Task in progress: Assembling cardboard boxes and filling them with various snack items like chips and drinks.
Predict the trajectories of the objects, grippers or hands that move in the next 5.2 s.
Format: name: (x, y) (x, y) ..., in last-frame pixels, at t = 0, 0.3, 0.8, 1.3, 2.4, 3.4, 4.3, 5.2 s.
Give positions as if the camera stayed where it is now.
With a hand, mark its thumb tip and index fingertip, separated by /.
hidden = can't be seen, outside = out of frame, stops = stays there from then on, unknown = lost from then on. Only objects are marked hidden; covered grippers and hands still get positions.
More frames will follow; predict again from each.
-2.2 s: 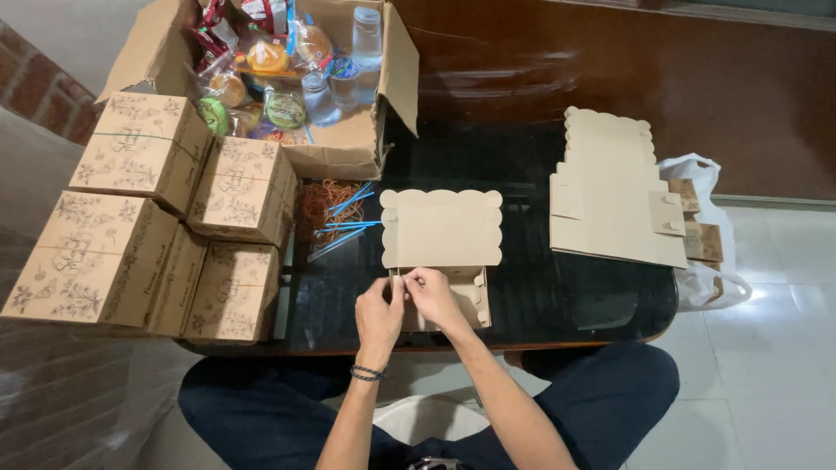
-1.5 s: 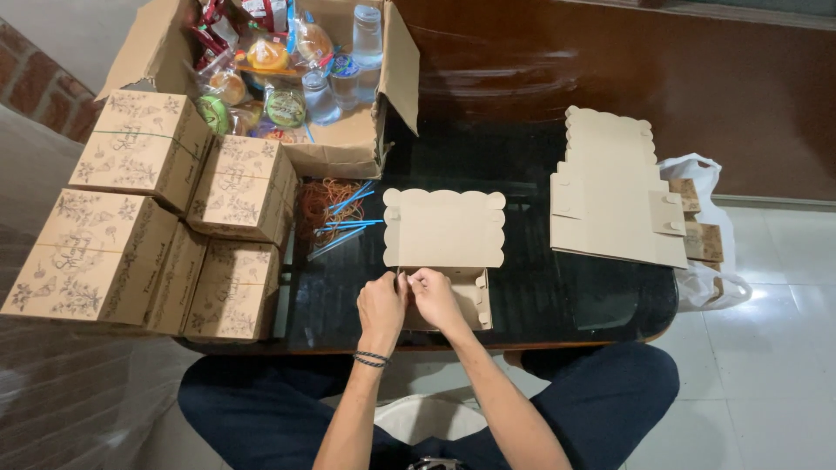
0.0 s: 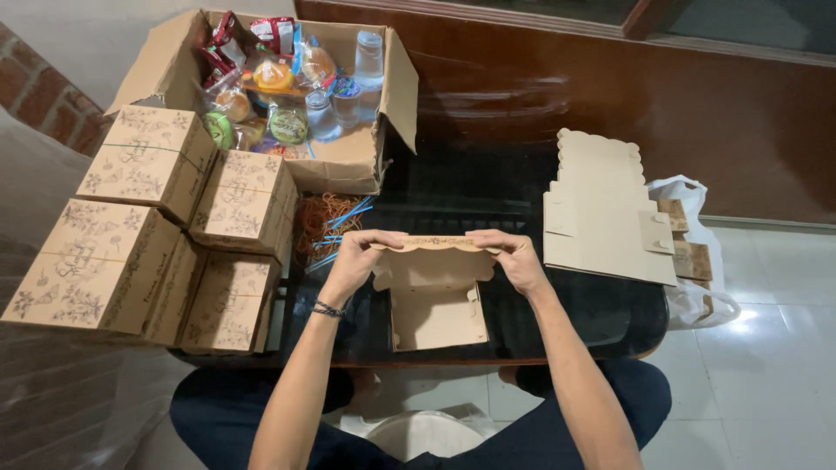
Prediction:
scalloped kraft snack box: (436, 290) (439, 297) (441, 303) (443, 311) (438, 305) (431, 285) (445, 301) (452, 299)
left hand: (388, 249)/(405, 244) (384, 262)/(404, 253) (393, 266)/(388, 241) (399, 267)/(400, 256) (379, 270)/(394, 257) (386, 273)/(389, 268) (381, 277)/(393, 279) (381, 274)/(398, 271)
right hand: (481, 250)/(473, 244) (490, 255)/(477, 258) (508, 251)/(501, 223) (401, 264)/(401, 257) (468, 264)/(471, 269) (433, 293)/(436, 292) (385, 270)/(386, 285) (389, 279)/(395, 285)

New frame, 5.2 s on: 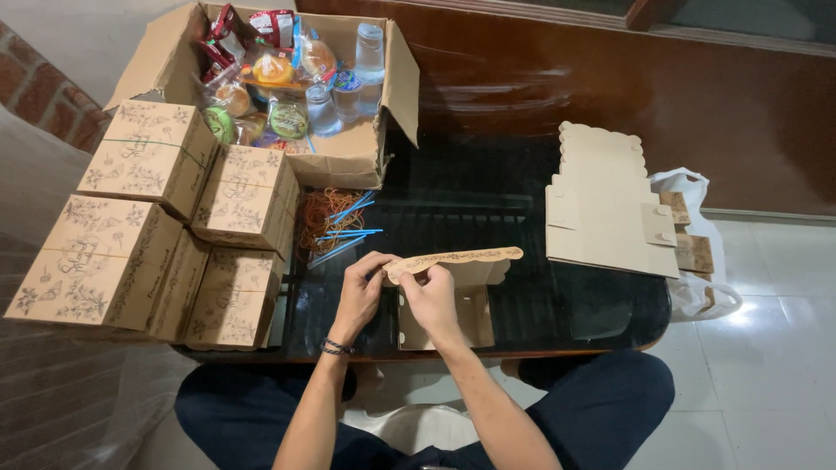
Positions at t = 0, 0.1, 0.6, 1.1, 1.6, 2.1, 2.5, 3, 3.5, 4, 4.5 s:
scalloped kraft snack box: (457, 291) (457, 291) (463, 281) (466, 276) (467, 278) stops
left hand: (386, 267)/(402, 263) (386, 268)/(402, 263) (394, 267)/(407, 257) (405, 275)/(408, 268) (409, 277)/(411, 272) (408, 276)/(411, 274) (411, 276)/(412, 272) (409, 278)/(414, 273) (406, 280)/(416, 270) (410, 282)/(415, 266) (415, 280)/(410, 251)
right hand: (394, 271)/(400, 278) (396, 274)/(400, 283) (408, 271)/(413, 271) (413, 269)/(408, 270) (417, 276)/(411, 275) (417, 280)/(415, 279) (418, 278)/(416, 277) (420, 280)/(420, 282) (428, 276)/(422, 276) (415, 275)/(415, 271) (418, 274)/(412, 277)

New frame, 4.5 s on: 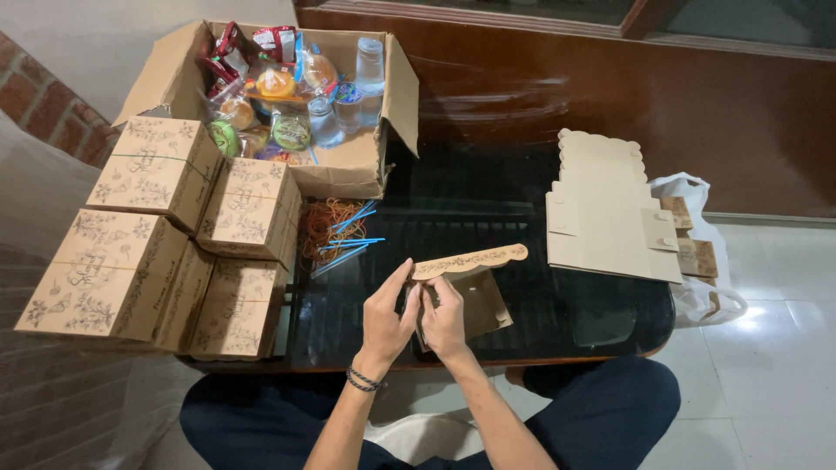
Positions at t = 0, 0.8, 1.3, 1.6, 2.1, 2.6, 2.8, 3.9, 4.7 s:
scalloped kraft snack box: (470, 290) (431, 294) (432, 283) (445, 282) (442, 278) (432, 265) stops
left hand: (416, 288)/(411, 260) (378, 273)/(376, 242) (381, 256)/(382, 231) (423, 285)/(402, 266) (514, 245)/(505, 251) (494, 262)/(489, 260) (484, 257)/(487, 257) (486, 257)/(491, 254) (484, 260)/(490, 260)
right hand: (419, 282)/(414, 285) (459, 296)/(454, 301) (487, 258)/(482, 246) (500, 254)/(499, 255) (504, 253)/(498, 256) (500, 254)/(499, 257) (501, 248)/(500, 251) stops

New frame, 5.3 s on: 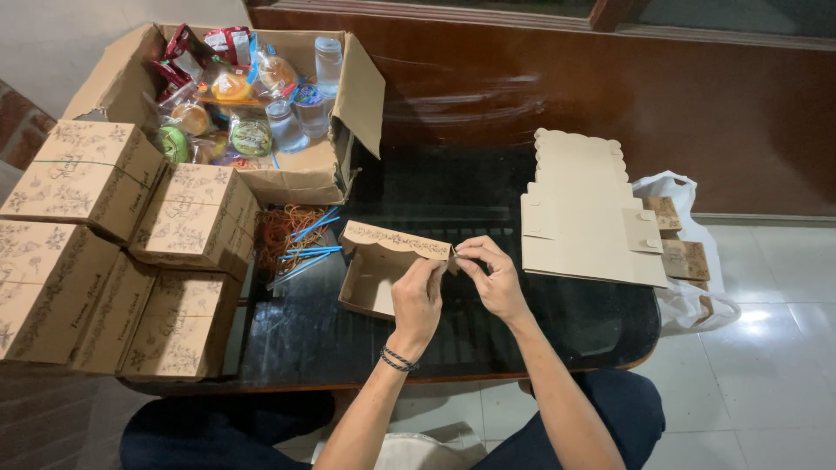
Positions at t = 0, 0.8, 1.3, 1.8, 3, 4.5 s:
scalloped kraft snack box: (385, 269) (388, 267) (388, 268) (393, 271) (411, 281) (415, 292)
left hand: (440, 266)/(446, 266) (444, 267)/(447, 255) (440, 275)/(446, 253) (444, 287)/(452, 253) (456, 301)/(477, 256) (454, 322)/(471, 300)
right hand: (457, 258)/(453, 256) (454, 258)/(449, 253) (449, 262)/(448, 253) (452, 264)/(453, 250) (470, 258)/(469, 238) (472, 261)/(463, 248)

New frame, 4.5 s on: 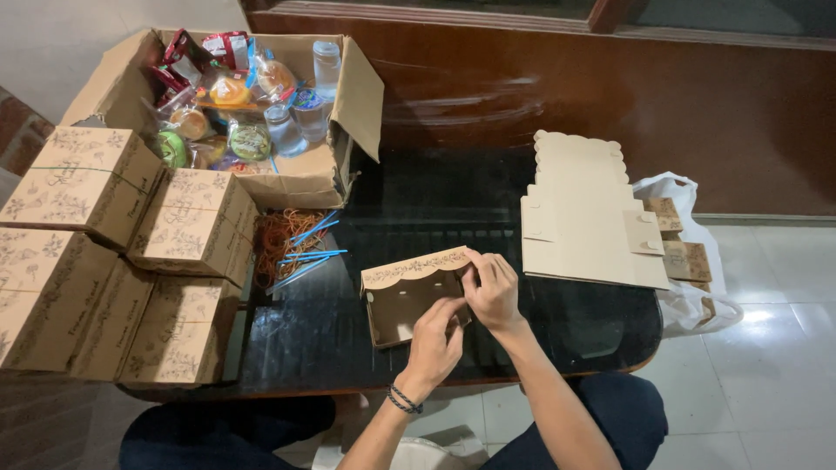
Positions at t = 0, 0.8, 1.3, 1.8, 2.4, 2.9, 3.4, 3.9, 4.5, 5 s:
scalloped kraft snack box: (415, 295) (427, 294) (437, 294) (433, 289) (432, 286) (431, 279) (429, 287) (427, 291) (428, 285) (432, 285)
left hand: (455, 324)/(472, 303) (379, 303)/(339, 277) (381, 274)/(382, 270) (380, 273)/(381, 242) (389, 264)/(390, 242) (394, 261)/(384, 244) (391, 274)/(372, 247) (388, 275)/(374, 253) (369, 298)/(355, 271) (429, 355)/(377, 279)
right hand: (472, 264)/(464, 250) (482, 260)/(476, 267) (487, 261)/(490, 281) (483, 258)/(492, 265) (465, 266)/(469, 255) (457, 264)/(464, 258) (459, 272)/(469, 259) (458, 277)/(466, 259) (484, 262)/(496, 253) (475, 293)/(465, 294)

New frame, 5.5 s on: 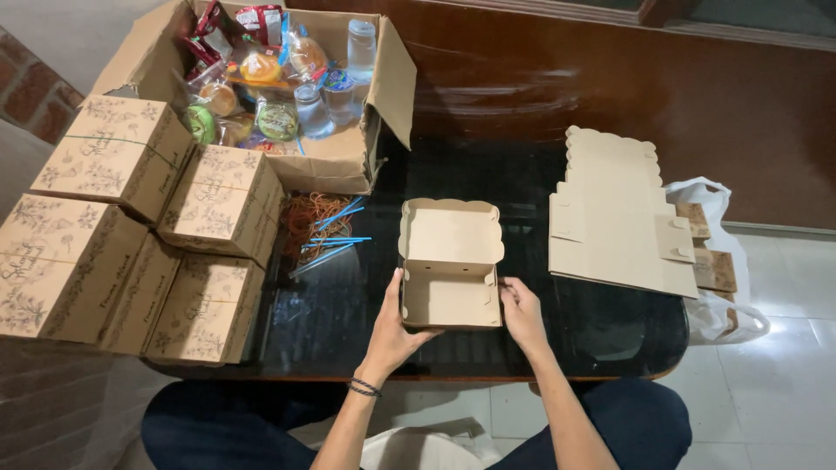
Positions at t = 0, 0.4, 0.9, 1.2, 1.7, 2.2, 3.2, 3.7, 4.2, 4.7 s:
round pastry in clear wrapper: (277, 148) (277, 148) (277, 148) hidden hidden hidden (401, 210) (446, 297) (444, 304) (443, 308)
left hand: (444, 333)/(398, 267) (441, 346)/(398, 268) (339, 198)/(333, 172) (330, 140)/(315, 133) (284, 129)/(277, 135) (294, 125)/(278, 131) (371, 211)/(380, 208) (430, 280)/(437, 280) (441, 305)/(446, 291) (430, 300)/(436, 299)
right hand: (502, 290)/(492, 281) (508, 296)/(497, 284) (515, 268)/(510, 249) (512, 257)/(514, 256) stops

